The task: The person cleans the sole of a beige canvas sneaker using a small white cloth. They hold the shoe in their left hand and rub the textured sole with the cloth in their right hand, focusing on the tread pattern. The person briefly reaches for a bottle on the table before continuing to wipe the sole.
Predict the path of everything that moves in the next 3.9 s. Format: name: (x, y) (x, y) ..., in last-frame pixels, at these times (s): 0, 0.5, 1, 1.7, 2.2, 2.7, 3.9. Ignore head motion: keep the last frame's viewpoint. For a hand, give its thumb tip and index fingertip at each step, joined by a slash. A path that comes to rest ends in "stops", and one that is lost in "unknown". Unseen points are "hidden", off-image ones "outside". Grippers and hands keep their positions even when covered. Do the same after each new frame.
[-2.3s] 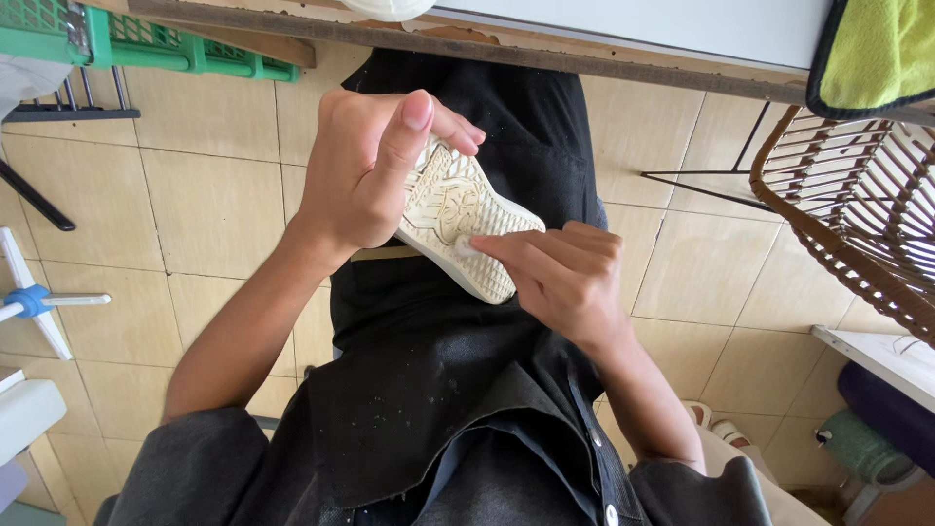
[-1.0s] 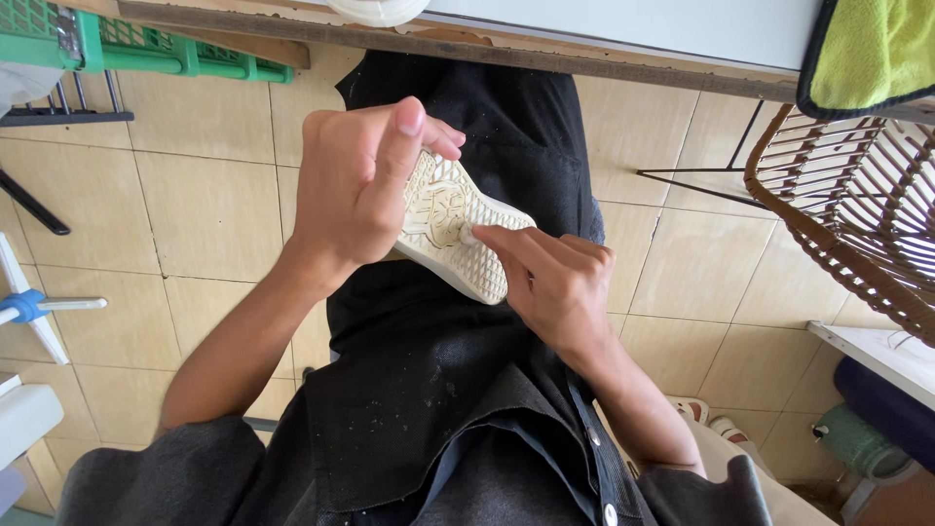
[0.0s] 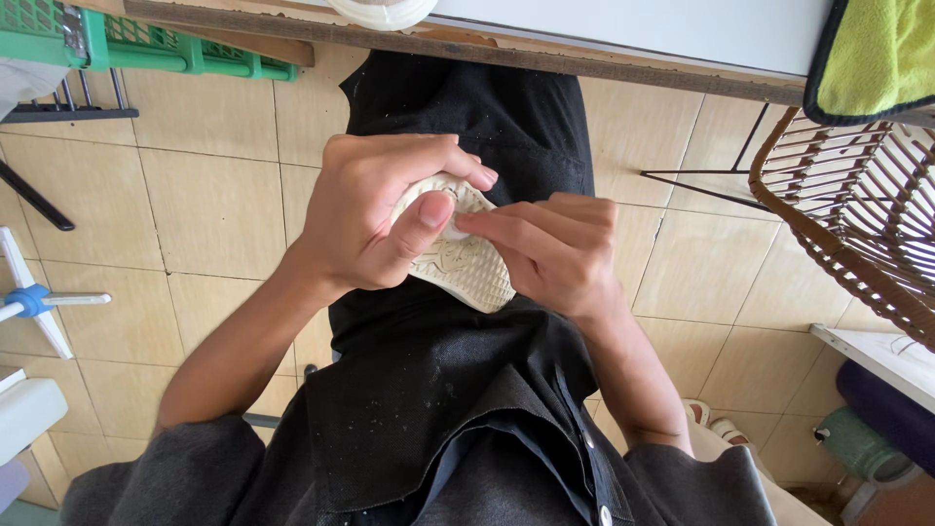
beige canvas sneaker with cream sole: (453, 248) (446, 202) (432, 197) (437, 196) (444, 185) stops
small white cloth: (454, 226) (475, 193) (431, 193) (436, 182) (477, 176) (468, 185) (464, 196)
left hand: (438, 199)/(481, 189) (417, 137)/(462, 154) (404, 123)/(457, 152) (417, 117)/(468, 144) (426, 112)/(477, 139) (436, 130)/(477, 145) (440, 99)/(471, 139)
right hand: (487, 215)/(464, 225) (512, 191)/(488, 193) (488, 176)/(443, 188) (498, 158)/(450, 174) (514, 170)/(491, 177) (493, 175)/(477, 182) (519, 193)/(478, 197)

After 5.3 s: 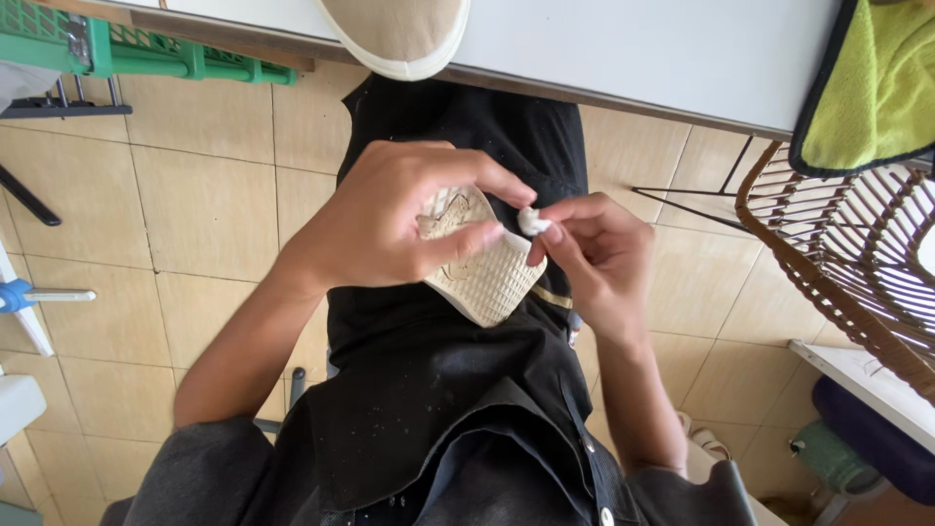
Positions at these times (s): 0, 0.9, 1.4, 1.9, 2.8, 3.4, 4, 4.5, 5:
beige canvas sneaker with cream sole: (467, 257) (476, 258) (475, 256) (475, 257) (468, 246) (471, 247) (465, 239) (464, 233) (464, 241)
small white cloth: (532, 222) (529, 227) (524, 197) (520, 204) (508, 215) (502, 224) (507, 220) (511, 217) (526, 212)
left hand: (505, 228)/(528, 203) (524, 235)/(507, 229) (528, 230)/(533, 194) (520, 229)/(529, 192) (511, 221)/(502, 205) (503, 244)/(495, 203) (501, 188)/(503, 179) (476, 173)/(497, 176) (495, 191)/(497, 173)
right hand: (542, 224)/(539, 220) (529, 251)/(533, 191) (531, 211)/(530, 213) (554, 200)/(540, 212) (457, 247)/(530, 203) (516, 215)/(512, 224) (516, 233)/(489, 239) (535, 216)/(511, 214) (528, 235)/(486, 236)

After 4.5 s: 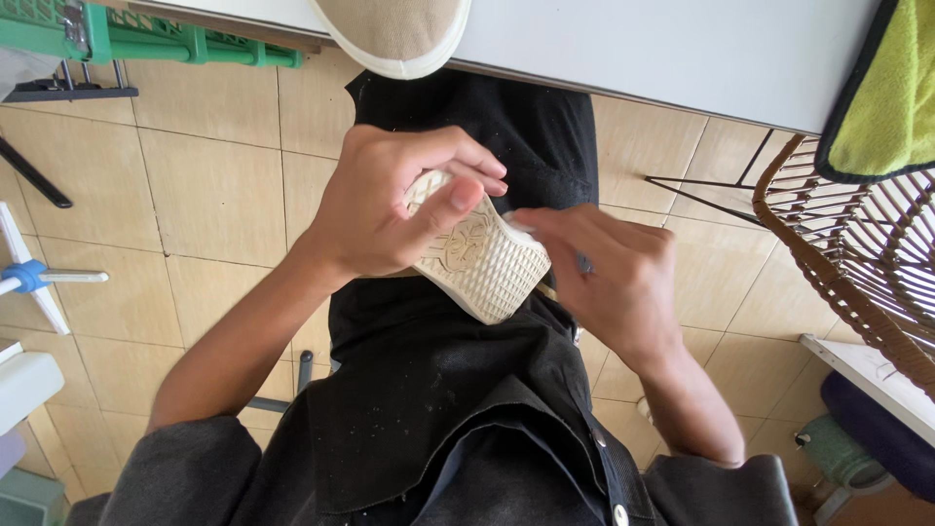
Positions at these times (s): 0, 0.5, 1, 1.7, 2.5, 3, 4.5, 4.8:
beige canvas sneaker with cream sole: (463, 245) (462, 255) (457, 242) (285, 405) (252, 458) (279, 456) (367, 400) (362, 396)
small white cloth: (516, 222) (532, 216) (547, 210) (419, 392) (367, 400) (358, 417) (415, 383) (415, 383)
left hand: (475, 187)/(501, 181) (496, 206)/(501, 178) (461, 186)/(484, 157) (342, 348)/(395, 343) (222, 422)/(381, 375) (292, 438)/(401, 380) (444, 286)/(454, 340) (434, 278)/(453, 327)
right hand: (541, 221)/(516, 219) (534, 242)/(488, 242) (558, 210)/(553, 206) (419, 401)/(424, 384) (400, 392)/(381, 399) (390, 399)/(367, 416) (432, 365)/(421, 366) (432, 372)/(430, 371)

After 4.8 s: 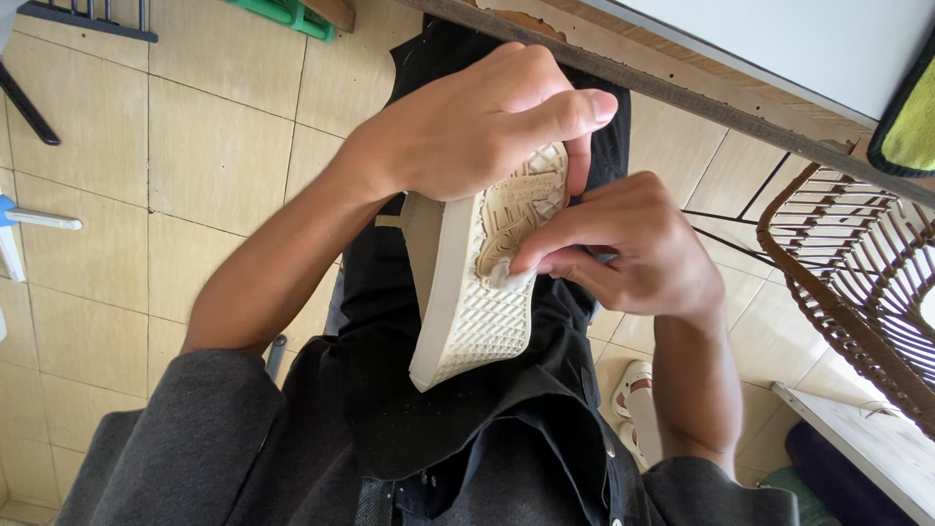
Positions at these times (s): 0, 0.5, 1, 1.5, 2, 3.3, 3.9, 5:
beige canvas sneaker with cream sole: (482, 251) (476, 242) (471, 230) (470, 228) (474, 209) (486, 174) (495, 178) (490, 143)
small white cloth: (505, 273) (497, 271) (494, 256) (480, 277) (548, 239) (513, 215) (573, 232) (637, 68)
left hand: (615, 103)/(568, 206) (612, 87)/(563, 202) (615, 72)/(557, 180) (614, 90)/(570, 189) (589, 59)/(570, 189) outside/(569, 149) outside/(547, 157) (637, 101)/(644, 50)
right hand: (526, 262)/(521, 264) (553, 249)/(515, 262) (525, 238)/(511, 247) (532, 243)/(496, 264) (588, 226)/(567, 234) (565, 207)/(536, 210) (645, 214)/(601, 225) (638, 101)/(652, 107)

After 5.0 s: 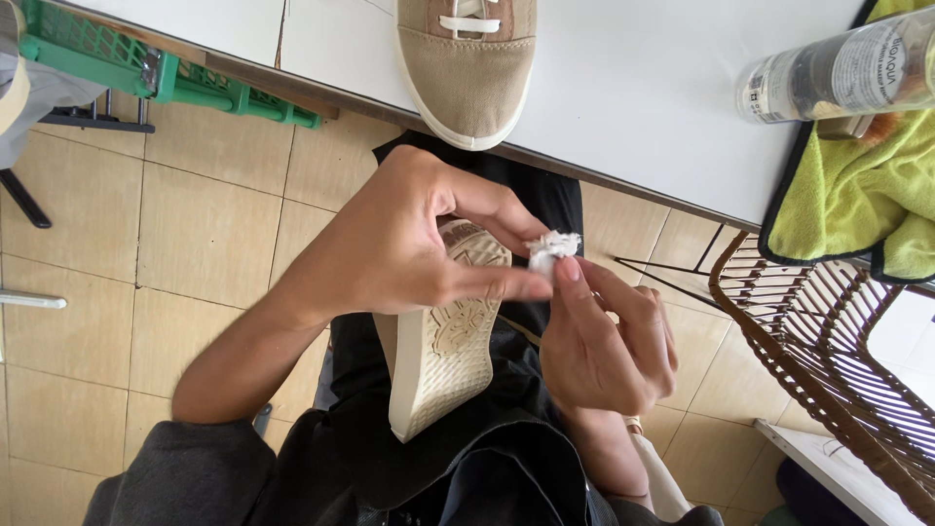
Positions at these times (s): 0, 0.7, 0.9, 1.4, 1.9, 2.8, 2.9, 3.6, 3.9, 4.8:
beige canvas sneaker with cream sole: (443, 321) (433, 325) (433, 323) (429, 335) (430, 354) (445, 356) (444, 360) (439, 359) (446, 363) (448, 353)
small white cloth: (551, 251) (541, 268) (535, 281) (501, 306) (472, 328) (489, 340) (480, 337) (460, 330) (478, 340) (498, 321)
left hand: (543, 300)/(551, 248) (531, 266)/(544, 253) (535, 297)/(529, 268) (536, 322)/(532, 296) (515, 251)/(439, 283) (504, 251)/(519, 294) (510, 252)/(517, 300) (508, 239)/(476, 297) (511, 249)/(522, 302) (491, 249)/(520, 289)
right hand: (562, 257)/(569, 270) (574, 258)/(564, 263) (545, 332)/(569, 278) (544, 288)/(551, 302) (507, 319)/(481, 330) (524, 326)/(509, 337) (527, 326)/(499, 339) (504, 321)/(474, 329) (507, 325)/(492, 335) (527, 310)/(511, 313)

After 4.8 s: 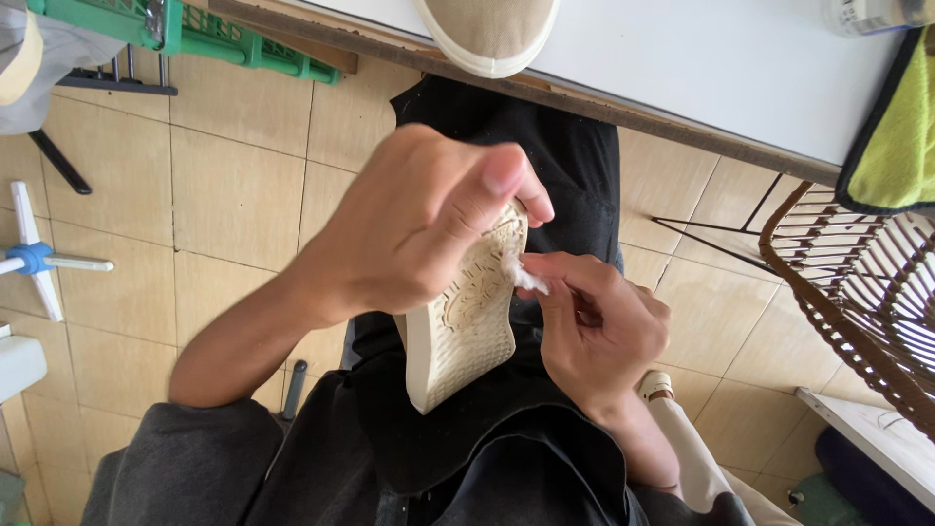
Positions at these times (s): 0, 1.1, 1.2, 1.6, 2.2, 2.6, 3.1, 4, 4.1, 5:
beige canvas sneaker with cream sole: (460, 304) (473, 303) (470, 298) (473, 302) (469, 312) (468, 295) (473, 319) (472, 343) (476, 345) (486, 337)
small white cloth: (522, 275) (510, 291) (554, 278) (507, 290) (492, 286) (516, 286) (516, 288) hidden hidden (555, 294)
left hand: (506, 168)/(546, 234) (527, 160)/(538, 232) (517, 166)/(543, 239) (528, 162)/(546, 244) (537, 168)/(526, 237) (505, 168)/(546, 240) (566, 191)/(487, 236) (559, 221)/(557, 256) (567, 220)/(559, 250) (583, 202)/(610, 231)
right hand: (554, 262)/(536, 265) (550, 286)/(518, 285) (588, 269)/(571, 267) (534, 279)/(524, 283) (534, 277)/(502, 281) (548, 276)/(530, 278) (550, 267)/(523, 275) (583, 277)/(531, 289) (613, 306)/(531, 288) (591, 260)/(566, 272)

